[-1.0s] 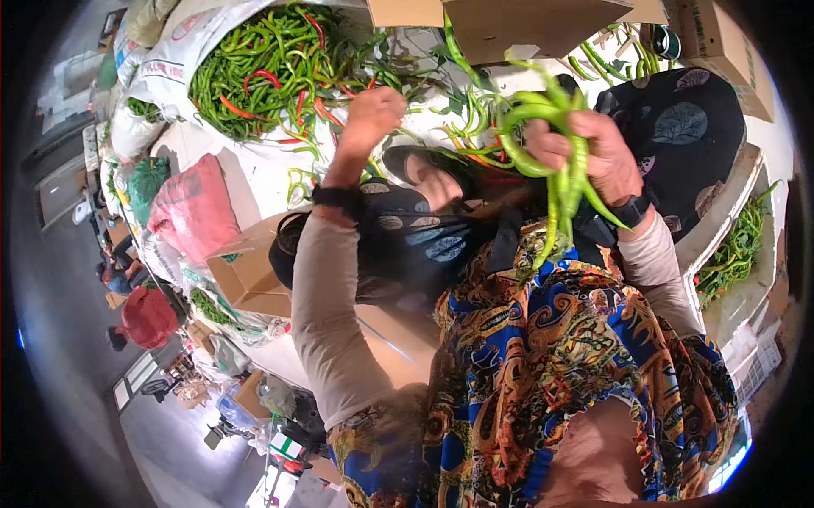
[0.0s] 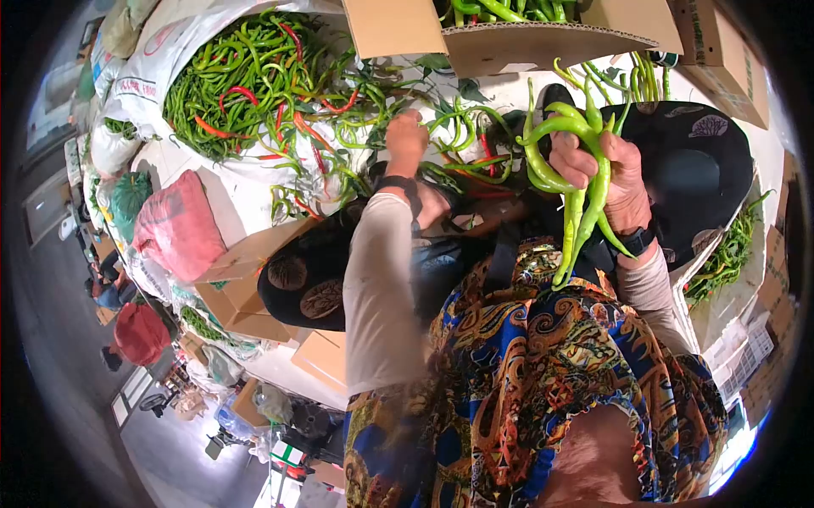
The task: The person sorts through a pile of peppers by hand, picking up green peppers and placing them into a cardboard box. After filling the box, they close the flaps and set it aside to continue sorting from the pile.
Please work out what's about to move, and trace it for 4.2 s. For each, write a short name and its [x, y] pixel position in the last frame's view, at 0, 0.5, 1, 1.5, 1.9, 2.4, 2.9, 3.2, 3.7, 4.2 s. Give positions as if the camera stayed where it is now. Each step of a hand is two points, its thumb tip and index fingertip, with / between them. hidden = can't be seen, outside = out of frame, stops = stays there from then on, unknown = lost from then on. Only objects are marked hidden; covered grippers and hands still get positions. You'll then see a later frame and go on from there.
bunch of long green peppers: [582, 165] [557, 146] [537, 164] [512, 201] [508, 209] [517, 190] [541, 164] [528, 161] [553, 170] [563, 167]
hooked long green pepper: hidden hidden hidden hidden hidden hidden [523, 183] [496, 173] [443, 125] [429, 72]
left hand: [422, 126]/[418, 122] [429, 128]/[428, 121] [353, 101]/[361, 91] outside/[251, 1] [475, 129]/[485, 119] [507, 115]/[509, 110] [486, 136]/[499, 133] [493, 158]/[485, 155] [434, 175]/[434, 172] [430, 158]/[413, 139]
right hand: [617, 138]/[566, 146] [578, 117]/[534, 120] [530, 112]/[516, 122] [495, 199]/[483, 212] [500, 247]/[486, 229] [507, 231]/[491, 211] [526, 162]/[503, 148] [516, 128]/[501, 121] [558, 131]/[523, 136] [551, 158]/[524, 150]

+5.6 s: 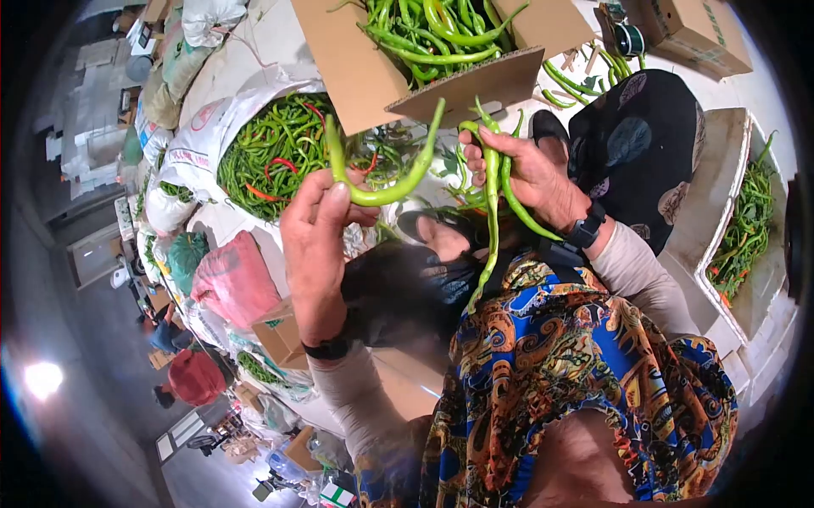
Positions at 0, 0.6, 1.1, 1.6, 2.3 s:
thick light green pepper: hidden [484, 167] [473, 175] [449, 169] outside
left hand: [339, 180]/[354, 176] [474, 204]/[467, 188] [448, 195]/[462, 204] [425, 200]/[421, 193] outside
right hand: [484, 130]/[464, 138] [485, 129]/[466, 133] [483, 135]/[460, 138] [480, 146]/[452, 139] [480, 143]/[460, 138]

